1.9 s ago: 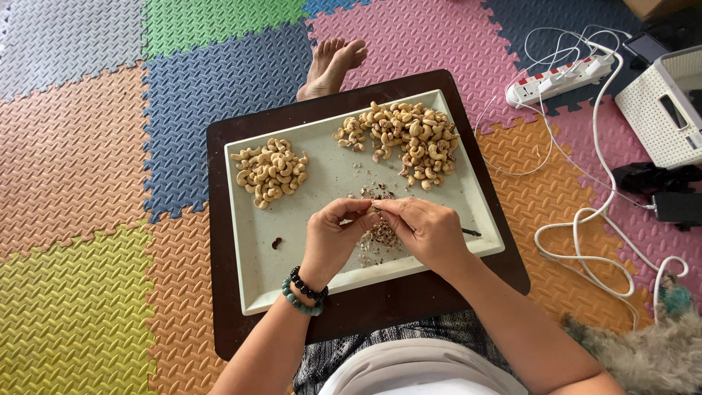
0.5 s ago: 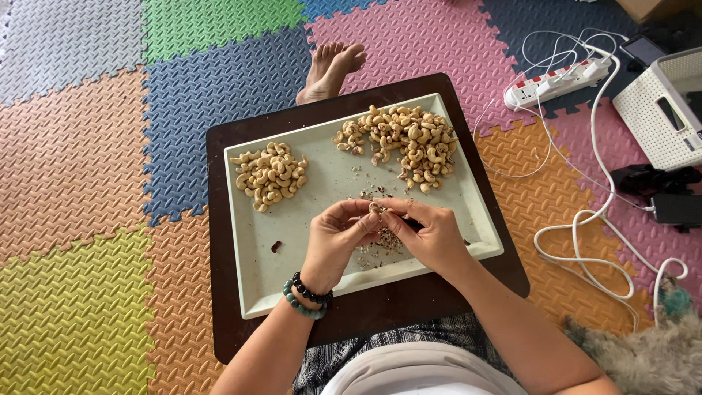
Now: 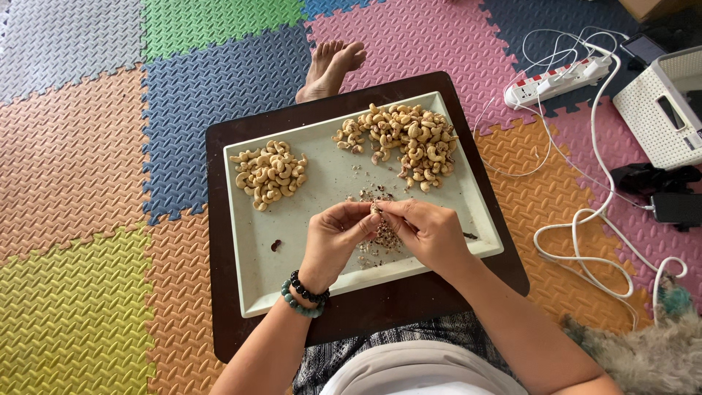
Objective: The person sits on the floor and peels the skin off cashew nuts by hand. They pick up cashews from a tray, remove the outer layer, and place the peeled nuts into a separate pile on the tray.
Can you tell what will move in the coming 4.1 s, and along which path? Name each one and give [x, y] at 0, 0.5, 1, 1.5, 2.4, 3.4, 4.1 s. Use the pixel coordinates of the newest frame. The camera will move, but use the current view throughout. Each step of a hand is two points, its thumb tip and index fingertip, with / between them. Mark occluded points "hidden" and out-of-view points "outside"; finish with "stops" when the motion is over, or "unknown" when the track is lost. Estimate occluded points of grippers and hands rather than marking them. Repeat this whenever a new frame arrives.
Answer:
left hand: [380, 217]/[375, 208] [376, 212]/[376, 203] [374, 213]/[373, 202] [373, 211]/[371, 203] [365, 208]/[373, 203] [374, 217]/[371, 203] [377, 216]/[374, 209]

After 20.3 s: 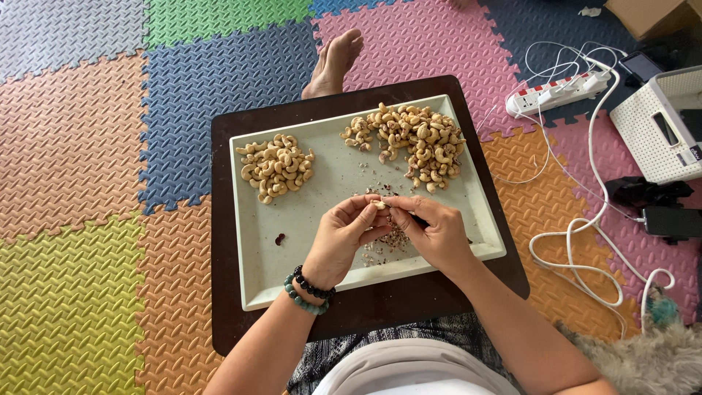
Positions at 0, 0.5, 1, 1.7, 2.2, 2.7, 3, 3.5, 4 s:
cashew nut: [385, 156] [385, 156] [386, 172] [389, 195] [386, 206] [390, 210] [382, 204] stops
left hand: [375, 204]/[383, 198] [289, 162]/[288, 153] [378, 151]/[383, 151] [383, 197]/[382, 188] [379, 207]/[380, 199] [384, 217]/[387, 211] [375, 208]/[379, 198] [380, 208]/[377, 202] [379, 211]/[376, 205]
right hand: [389, 208]/[384, 199] [399, 208]/[393, 203] [401, 210]/[395, 204] [397, 202]/[392, 191] [391, 209]/[395, 181] [387, 218]/[387, 191] [395, 209]/[397, 177] [388, 208]/[382, 195] [387, 209]/[384, 195]

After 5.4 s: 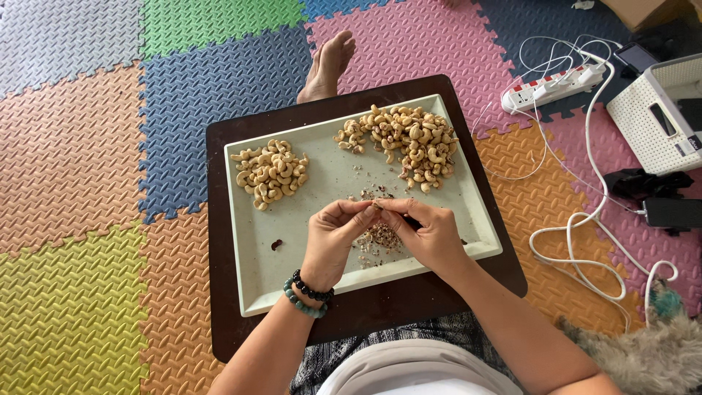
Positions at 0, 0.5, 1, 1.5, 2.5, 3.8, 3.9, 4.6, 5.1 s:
left hand: [372, 211]/[370, 207] [372, 206]/[372, 200] [374, 212]/[372, 207] [373, 215]/[362, 195] [378, 215]/[377, 199] [380, 218]/[376, 201] [380, 218]/[376, 202] [375, 211]/[369, 198] [367, 205]/[362, 200]

